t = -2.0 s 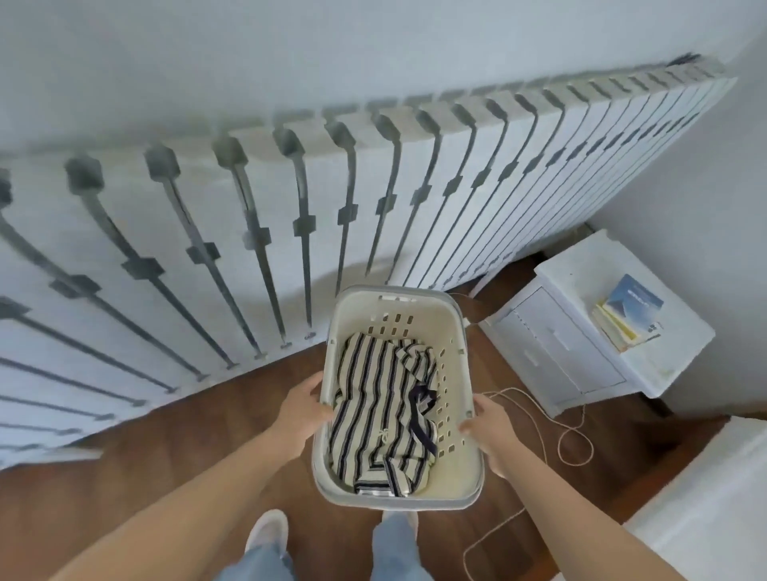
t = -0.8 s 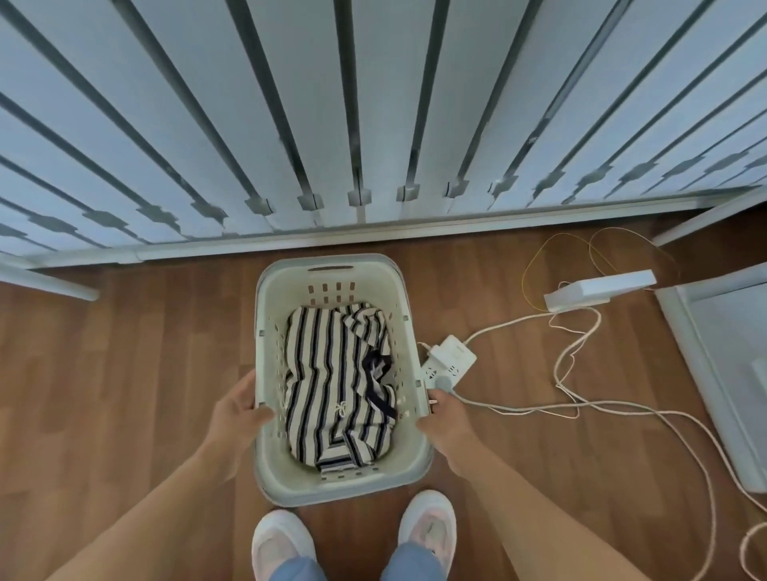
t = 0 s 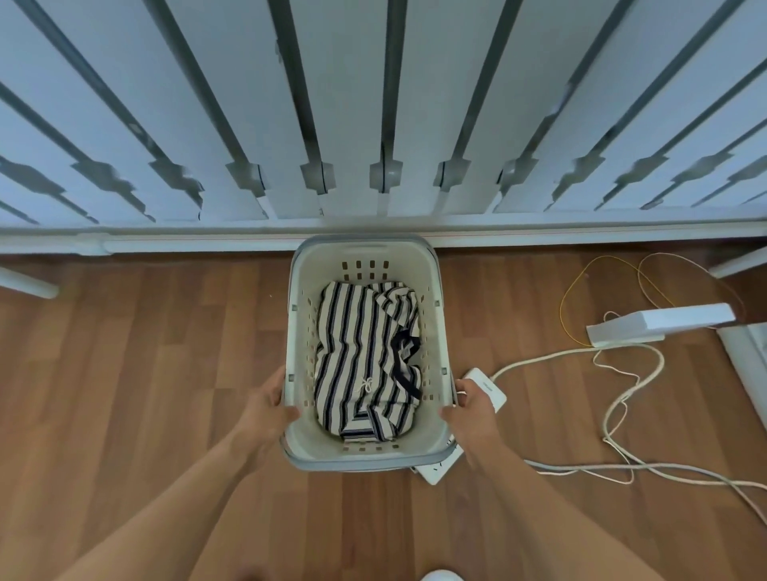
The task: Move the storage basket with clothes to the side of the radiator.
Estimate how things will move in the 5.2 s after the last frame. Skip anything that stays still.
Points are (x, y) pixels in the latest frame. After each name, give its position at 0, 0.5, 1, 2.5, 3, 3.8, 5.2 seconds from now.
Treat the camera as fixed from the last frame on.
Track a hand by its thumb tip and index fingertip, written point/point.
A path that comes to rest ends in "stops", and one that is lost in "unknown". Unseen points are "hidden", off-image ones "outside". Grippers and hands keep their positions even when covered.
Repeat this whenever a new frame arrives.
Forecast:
white basket with striped garment: (368, 353) (395, 345) (400, 342) (395, 340) (395, 340) (395, 340) hidden
left hand: (300, 412)/(310, 364) (334, 406)/(336, 356) (343, 400)/(339, 348) unknown
right hand: (444, 415)/(442, 389) (483, 407)/(476, 361) (485, 403)/(484, 360) unknown

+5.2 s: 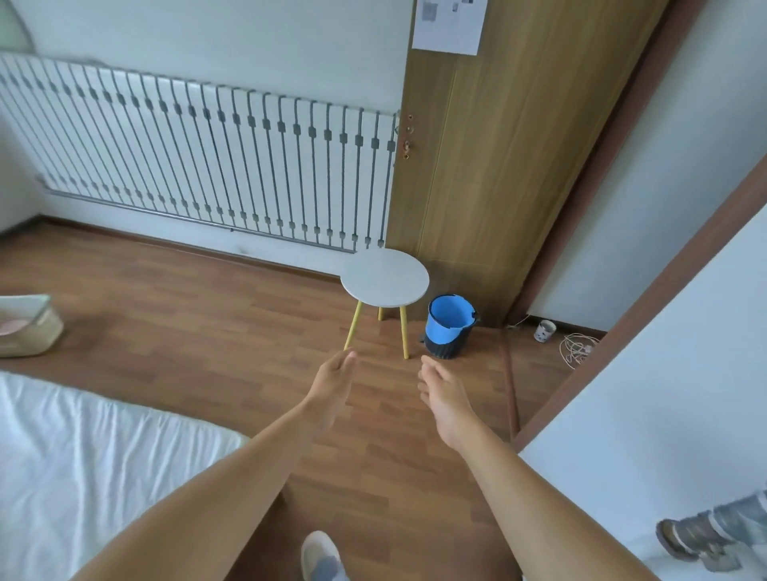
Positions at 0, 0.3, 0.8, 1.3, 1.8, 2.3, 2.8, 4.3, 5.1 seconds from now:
left hand: (355, 355)/(367, 355) (329, 298)/(337, 298) (260, 239)/(265, 241) (213, 200)/(214, 203) (161, 189)/(167, 184) (69, 173)/(76, 168) (12, 163)/(23, 164) outside outside
right hand: (425, 364)/(420, 357) (387, 295)/(385, 293) (315, 231)/(314, 234) (257, 188)/(255, 193) (208, 175)/(206, 183) (115, 151)/(114, 158) (61, 148)/(61, 155) outside outside

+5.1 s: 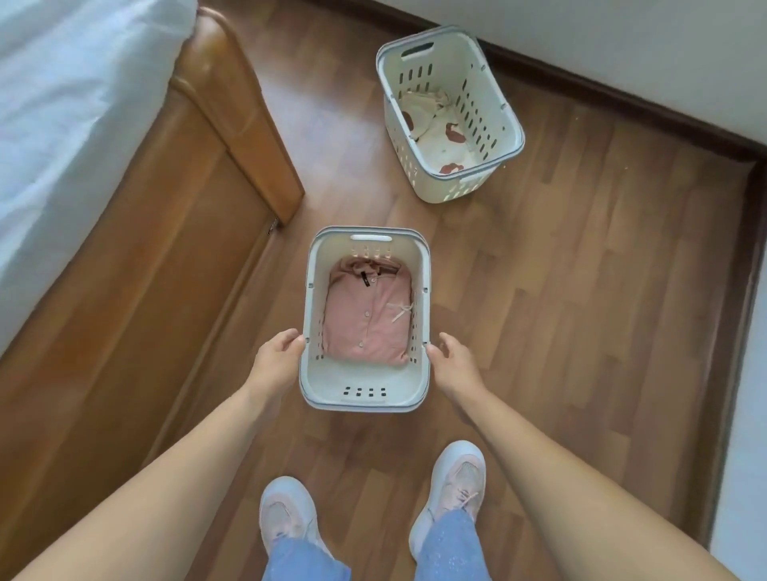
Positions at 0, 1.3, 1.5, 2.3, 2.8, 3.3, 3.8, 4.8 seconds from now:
white basket with pink shirt: (367, 319) (360, 284) (340, 234) hidden hidden hidden hidden hidden
left hand: (302, 337)/(294, 330) (267, 345)/(265, 320) (193, 336)/(182, 288) unknown
right hand: (430, 344)/(443, 332) (462, 343)/(456, 332) (497, 314)/(478, 248) unknown

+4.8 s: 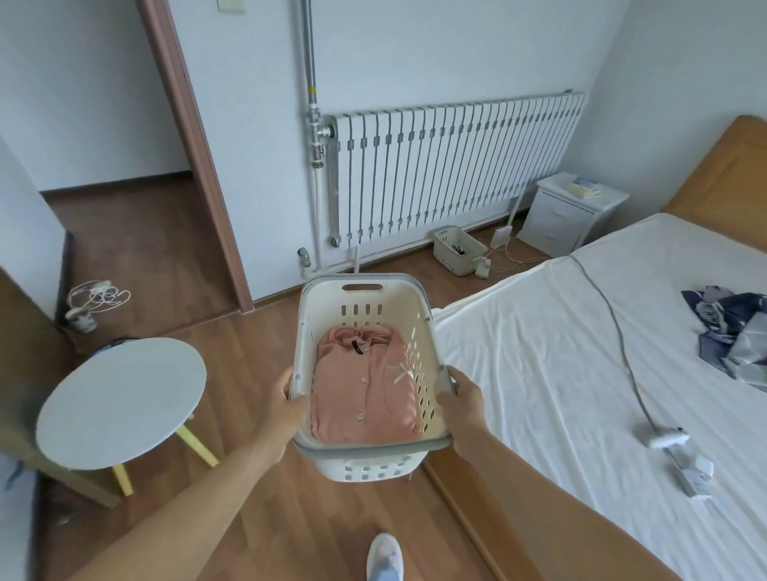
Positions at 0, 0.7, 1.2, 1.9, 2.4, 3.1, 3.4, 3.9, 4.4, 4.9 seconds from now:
white basket with pink shirt: (368, 374) (340, 260) (321, 213) (386, 181) (427, 178) (462, 163) (466, 162) (480, 172) (465, 199) (449, 236)
left hand: (306, 400)/(303, 365) (298, 273)/(295, 254) (281, 216)/(287, 203) (356, 181)/(362, 170) (401, 176)/(405, 172) (442, 154)/(440, 161) (449, 155)/(448, 159) (468, 171)/(463, 170) (456, 199)/(454, 195) (442, 239)/(439, 234)
right hand: (445, 399)/(434, 368) (394, 268)/(380, 251) (361, 223)/(354, 210) (416, 188)/(413, 176) (454, 183)/(452, 173) (485, 166)/(486, 159) (490, 165)/(487, 157) (505, 169)/(501, 167) (488, 198)/(482, 197) (472, 237)/(469, 237)

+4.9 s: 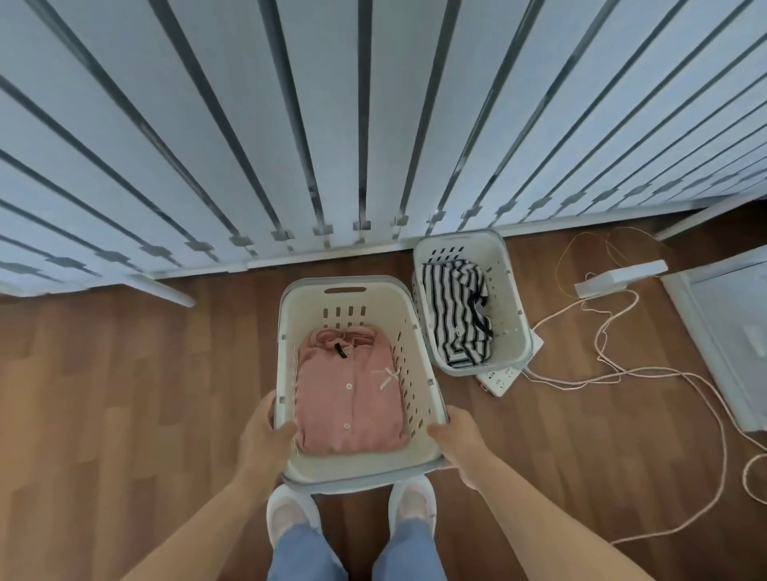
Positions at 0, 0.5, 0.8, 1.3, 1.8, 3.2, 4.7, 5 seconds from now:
white basket with pink shirt: (356, 383) (358, 355) (362, 355) (369, 338) (371, 328) (356, 326) (356, 326) hidden
left hand: (290, 429)/(298, 392) (310, 394)/(311, 368) (318, 394)/(315, 376) (329, 390)/(321, 368) (330, 381)/(322, 359) (294, 353)/(285, 338) unknown
right hand: (435, 429)/(429, 416) (417, 391)/(412, 381) (416, 393)/(414, 385) (420, 396)/(418, 383) (422, 384)/(423, 374) (425, 365)/(417, 353) unknown

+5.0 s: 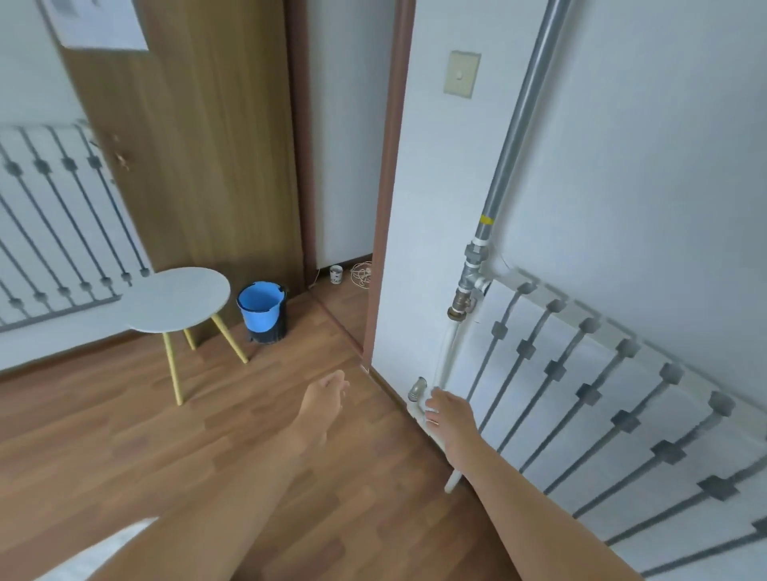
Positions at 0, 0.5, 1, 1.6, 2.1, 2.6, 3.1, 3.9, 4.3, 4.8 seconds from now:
left hand: (338, 374)/(342, 376) (235, 321)/(243, 326) (212, 274)/(223, 282) (108, 284)/(118, 287) outside outside outside outside outside outside
right hand: (431, 394)/(425, 401) (328, 311)/(325, 319) (289, 256)/(287, 265) (179, 255)/(176, 262) (61, 240)/(59, 251) outside outside outside outside outside

